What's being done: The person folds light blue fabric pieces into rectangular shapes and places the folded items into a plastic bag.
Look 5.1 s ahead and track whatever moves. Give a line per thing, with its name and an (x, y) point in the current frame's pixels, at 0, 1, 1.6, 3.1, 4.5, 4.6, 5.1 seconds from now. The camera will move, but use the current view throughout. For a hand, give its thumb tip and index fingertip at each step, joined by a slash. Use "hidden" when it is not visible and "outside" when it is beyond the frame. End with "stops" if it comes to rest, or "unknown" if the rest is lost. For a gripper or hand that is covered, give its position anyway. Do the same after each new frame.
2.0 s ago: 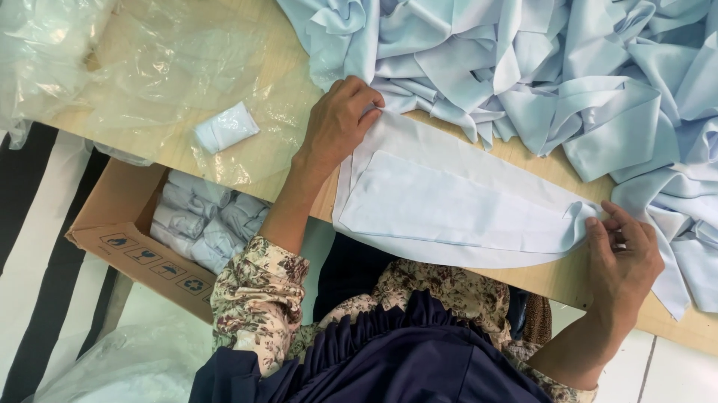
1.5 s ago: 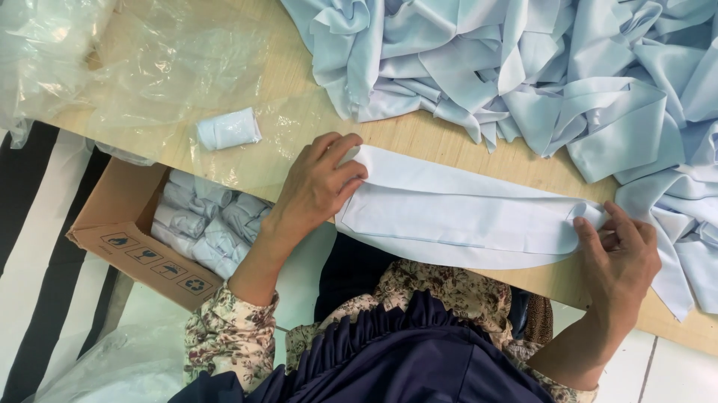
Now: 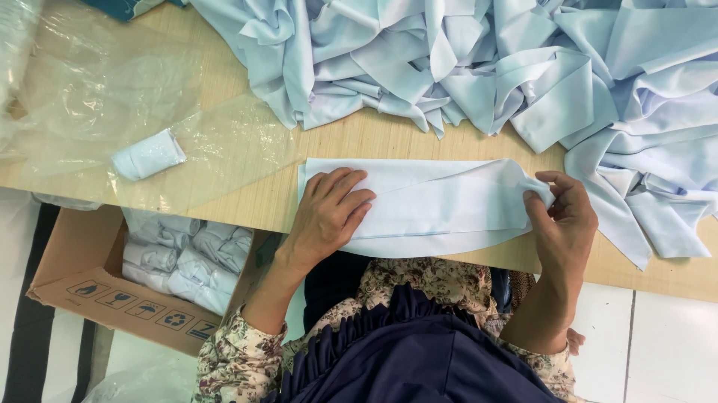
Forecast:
light blue fabric piece: (424, 207) (398, 205) (397, 206) (398, 190) (401, 185) (401, 185) (389, 183)
left hand: (367, 202)/(368, 196) (345, 254)/(347, 236) (324, 250)/(330, 235) (316, 189)/(317, 179) (313, 175)/(311, 166) (312, 173)/(309, 161) (448, 198)/(450, 189)
right hand: (532, 195)/(539, 179) (464, 260)/(462, 236) (459, 259)/(463, 232) (483, 196)/(479, 175) (488, 172)/(486, 150) stops

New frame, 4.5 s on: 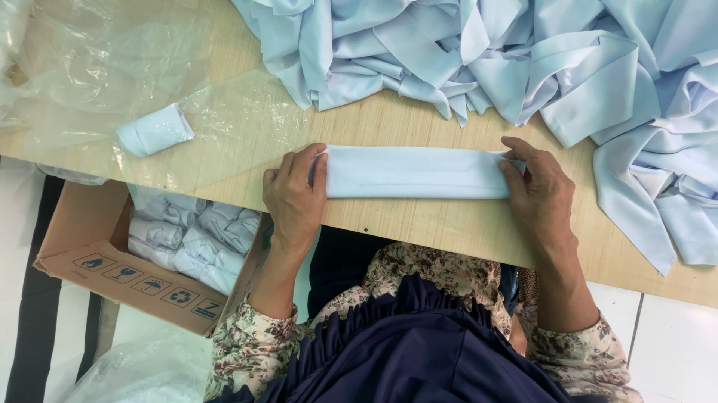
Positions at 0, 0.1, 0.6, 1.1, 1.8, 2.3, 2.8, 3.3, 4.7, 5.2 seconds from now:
light blue fabric piece: (415, 172) (415, 172) (402, 169) (404, 173) (401, 172) (383, 171) (383, 172) (379, 171) (364, 173) (363, 173)
left hand: (323, 157)/(322, 147) (322, 155)/(320, 142) (464, 188)/(467, 179) (461, 185)/(478, 166) (459, 189)/(480, 167) (453, 182)/(466, 160) (454, 167)/(466, 149) (447, 152)/(458, 139) (437, 150)/(447, 133) (422, 152)/(437, 126)
right hand: (508, 162)/(508, 139) (507, 162)/(508, 139) (505, 160)/(507, 136) (506, 166)/(526, 150) (498, 181)/(513, 144) (465, 189)/(492, 142) (472, 188)/(494, 149) (461, 195)/(473, 154) (437, 200)/(453, 160) (460, 194)/(425, 182)

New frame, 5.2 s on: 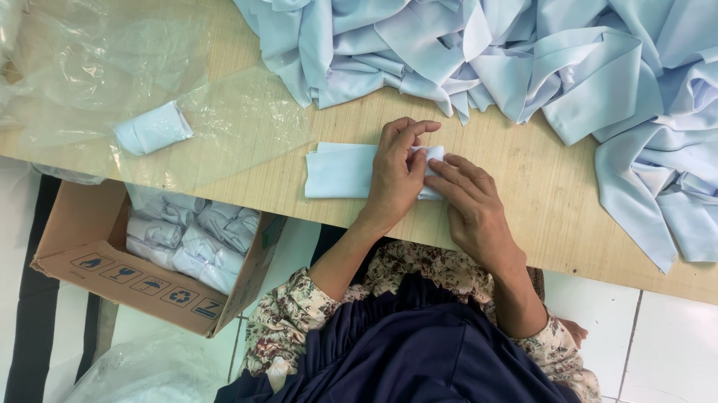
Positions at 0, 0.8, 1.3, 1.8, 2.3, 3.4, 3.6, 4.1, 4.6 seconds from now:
light blue fabric piece: (361, 171) (383, 177) (393, 180) (393, 181) (396, 183) (394, 173) stops
left hand: (421, 151)/(436, 125) (368, 184)/(363, 164) (399, 193)/(394, 157) (403, 202)/(396, 158) (398, 206)/(397, 165) (388, 191)/(388, 168) (388, 190)/(387, 168) (376, 204)/(385, 184) (384, 206)/(385, 173)
right hand: (459, 193)/(424, 180) (418, 244)/(408, 222) (409, 243)/(394, 224) (410, 243)/(392, 224) (407, 239)/(400, 218) (397, 197)/(404, 178) (394, 205)/(396, 191) (387, 212)/(386, 191) (384, 210)/(381, 191)

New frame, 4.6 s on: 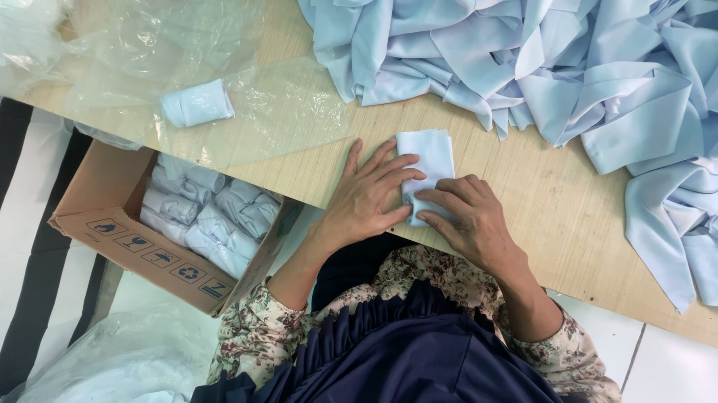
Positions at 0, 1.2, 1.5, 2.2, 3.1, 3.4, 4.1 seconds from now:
left hand: (414, 210)/(421, 177) (413, 211)/(421, 178) (410, 206)/(424, 176) (424, 205)/(426, 171) (416, 186)/(423, 168) (410, 185)/(415, 162) (427, 192)/(419, 160)
right hand: (417, 214)/(416, 194) (431, 226)/(422, 202) (431, 225)/(426, 211) (431, 197)/(425, 192) (420, 203)/(434, 184) (426, 202)/(436, 182) (443, 179)/(431, 174)

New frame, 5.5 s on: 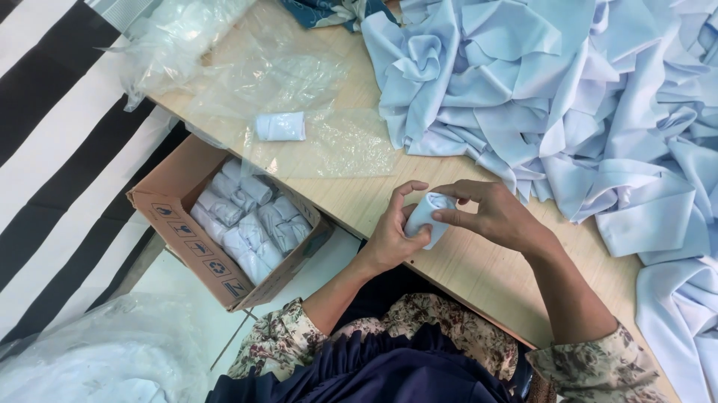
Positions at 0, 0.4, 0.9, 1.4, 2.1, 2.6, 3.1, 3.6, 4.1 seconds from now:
light blue fabric piece: (430, 218) (433, 194) (453, 171) (471, 163) (474, 210) (437, 200) (416, 209) (402, 210) (385, 206)
clear plastic bag: (320, 142) (320, 142) (320, 142) (349, 160) (376, 184) (384, 183) (384, 192) stops
rolled light blue fabric: (280, 127) (280, 127) (280, 127) (318, 137) (354, 161) (354, 163) stops
left hand: (429, 232)/(426, 189) (434, 208)/(416, 171) (392, 166)/(382, 147) (402, 178)/(403, 174) (438, 212)/(440, 204) (448, 216)/(451, 208) (436, 220)/(439, 202) (408, 215)/(377, 160) (408, 216)/(374, 164)
right hand: (434, 217)/(432, 191) (439, 187)/(438, 161) (466, 164)/(457, 152) (488, 153)/(472, 139) (471, 196)/(461, 187) (443, 204)/(433, 198) (428, 202)/(421, 197) (416, 210)/(415, 199) (401, 205)/(406, 199)

